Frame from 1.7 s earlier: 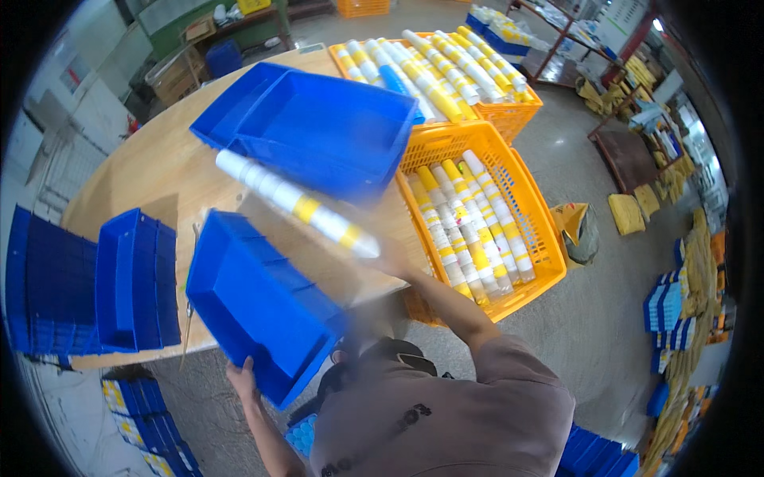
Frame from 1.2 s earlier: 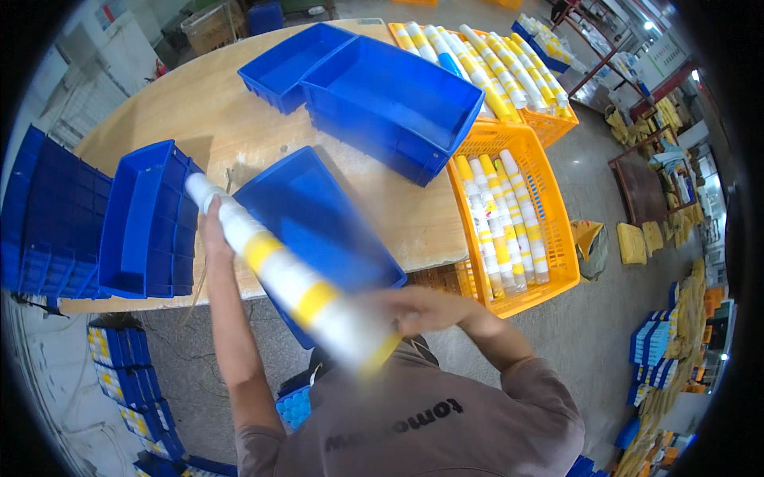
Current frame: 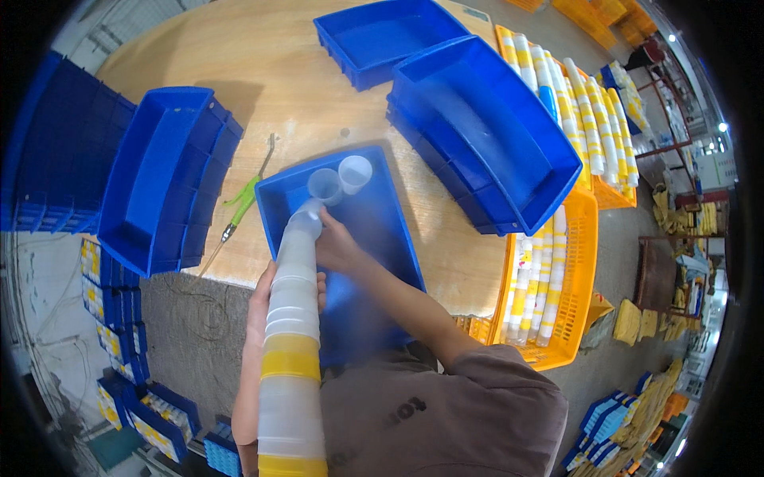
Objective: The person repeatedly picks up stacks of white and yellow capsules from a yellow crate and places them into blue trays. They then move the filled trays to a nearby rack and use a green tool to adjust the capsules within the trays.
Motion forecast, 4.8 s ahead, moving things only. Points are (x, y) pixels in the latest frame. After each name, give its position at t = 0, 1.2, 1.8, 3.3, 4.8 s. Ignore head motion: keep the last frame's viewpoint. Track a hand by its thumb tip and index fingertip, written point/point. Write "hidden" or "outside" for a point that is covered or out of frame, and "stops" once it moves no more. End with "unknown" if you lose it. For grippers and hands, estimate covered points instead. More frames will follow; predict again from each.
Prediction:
long stack of white and yellow cups: (292, 346) (308, 371) (283, 376) (353, 392) (338, 390)
left hand: (269, 259)/(312, 265) (297, 293)/(324, 308) (282, 314)/(299, 333) (357, 379)/(353, 368) (328, 395)/(346, 385)
right hand: (319, 213)/(292, 226) (317, 249)/(300, 264) (307, 257)/(292, 266) (350, 315)/(343, 318) (376, 321)/(351, 331)

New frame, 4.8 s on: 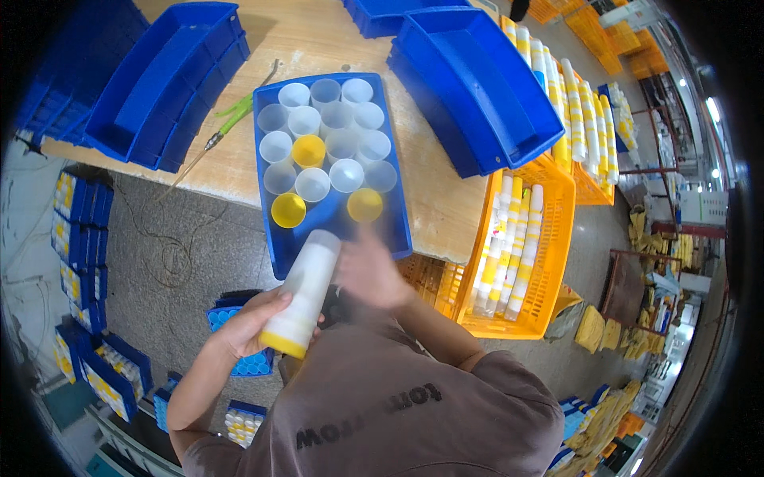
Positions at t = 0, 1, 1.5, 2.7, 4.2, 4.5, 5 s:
long stack of white and yellow cups: (302, 295) (297, 288) (283, 248) (332, 260) hidden hidden hidden
long stack of white and yellow cups: hidden hidden hidden hidden (457, 226) (491, 237) (461, 260)
short stack of white cups: hidden hidden (329, 231) (413, 207) (403, 221) stops
left hand: (291, 293)/(311, 296) (267, 278)/(285, 263) (261, 248)/(261, 236) (313, 244)/(322, 238) (360, 244)/(359, 219) (389, 257)/(381, 234) (380, 272)/(374, 250)
right hand: (354, 223)/(324, 237) (318, 301)/(301, 256) (326, 254)/(324, 214) (409, 216)/(432, 199) (443, 291)/(439, 283) (473, 293)/(477, 280) (421, 346)/(442, 324)

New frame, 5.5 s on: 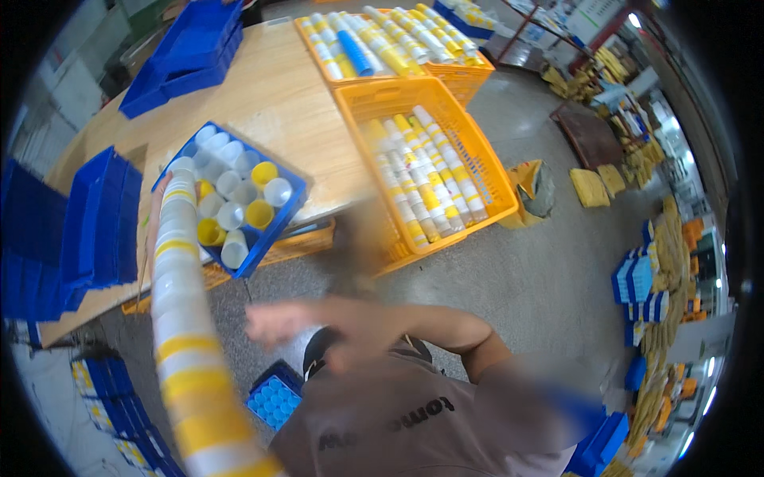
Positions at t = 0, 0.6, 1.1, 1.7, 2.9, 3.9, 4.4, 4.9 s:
blue plastic tray: (230, 199) (230, 199) (230, 199) (230, 199) (248, 182) (211, 385) (234, 422) (240, 424)
long stack of white and yellow cups: (185, 328) (207, 372) (230, 355) (181, 345) outside outside (252, 449) (204, 418)
short stack of white cups: (277, 192) (238, 197) (253, 228) (221, 227) hidden hidden hidden hidden
left hand: (171, 168)/(190, 164) (175, 297)/(204, 304) (199, 257)/(222, 263) (167, 263)/(189, 270) (247, 402)/(245, 391) (279, 476)/(286, 470) (254, 426)/(256, 419) (267, 435)/(271, 426)
right hand: (332, 367)/(272, 315) (232, 213)/(231, 182) (268, 231)/(240, 217) (195, 222)/(175, 215) (288, 162)/(288, 163) (204, 358)/(203, 349) (227, 405)/(226, 398) (226, 409)/(229, 403)

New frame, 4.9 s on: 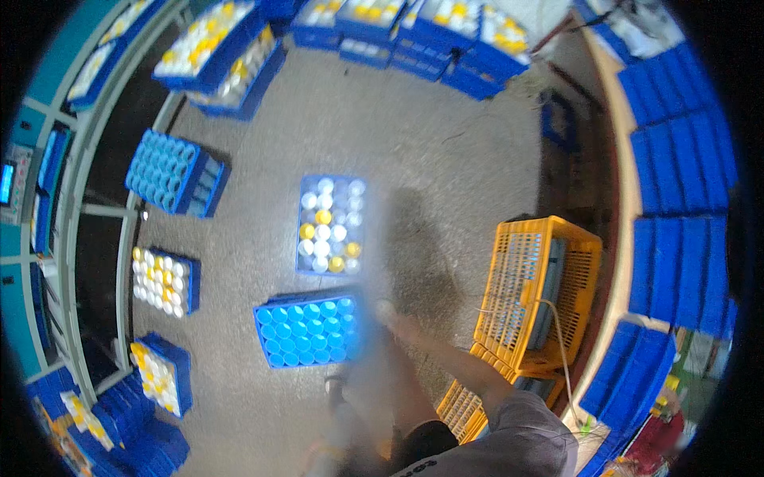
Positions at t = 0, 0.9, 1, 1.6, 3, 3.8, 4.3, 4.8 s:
long stack of white and yellow cups: (439, 461) (610, 458) (612, 459) (664, 393) hidden hidden hidden hidden
bunch of white cups with pellets: hidden hidden hidden hidden (105, 33) (105, 49) (104, 49) (104, 35)
left hand: (330, 405)/(340, 412) (521, 422)/(520, 397) (506, 416)/(504, 394) (303, 368)/(306, 377) (230, 157)/(237, 160) (99, 83)/(97, 91) (97, 81)/(96, 85) (89, 72)/(86, 81)
right hand: (381, 324)/(382, 317) outside outside (627, 396)/(618, 371) outside (116, 62)/(114, 60) (115, 60)/(115, 58) (112, 48)/(112, 46)

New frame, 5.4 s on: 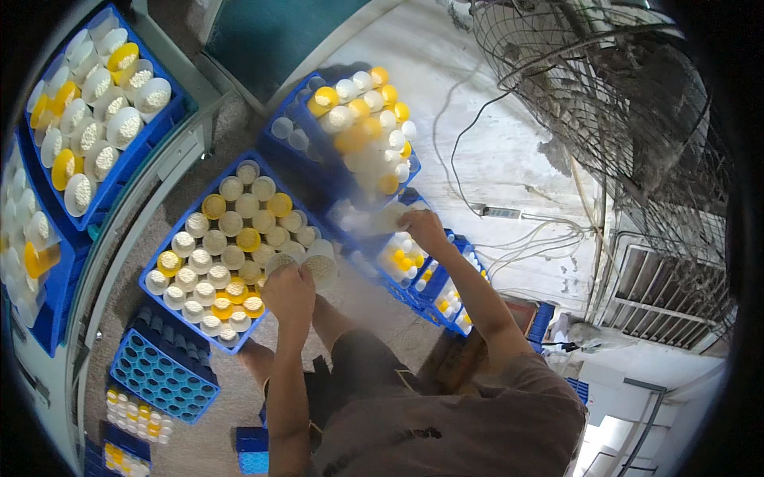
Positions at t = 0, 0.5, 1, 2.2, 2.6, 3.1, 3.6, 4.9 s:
bunch of white cups with pellets: (301, 267) (288, 321) (222, 333) (229, 323) (353, 221) (379, 175) stops
bunch of white cups with pellets: (389, 219) (369, 277) (303, 317) (311, 284) (415, 194) (406, 155) stops
left hand: (300, 267)/(293, 277) (290, 321)/(284, 330) (222, 337)/(222, 345) (230, 322)/(226, 331) (355, 222)/(347, 230) (380, 180)/(377, 183) (391, 196)/(388, 193) (325, 372)/(304, 378)
right hand: (406, 228)/(400, 225) (381, 287)/(370, 281) (315, 323)/(309, 320) (328, 295)/(320, 289) (432, 201)/(421, 198) (423, 157)/(413, 154) (418, 171)/(413, 158) (303, 242)/(305, 242)

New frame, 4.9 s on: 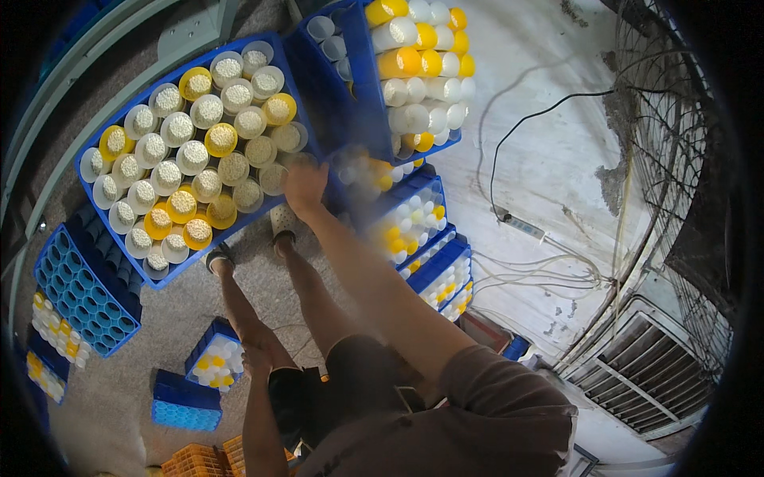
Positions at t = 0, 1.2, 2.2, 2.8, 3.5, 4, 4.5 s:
left hand: (266, 343)/(240, 343) (266, 340)/(241, 341) (271, 341)/(245, 341) (244, 319)/(220, 324) (191, 327)/(185, 327) unknown
right hand: (291, 171)/(294, 172) (289, 169)/(291, 170) (354, 100)/(379, 96) (324, 133)/(334, 117) (242, 215)/(252, 207) unknown

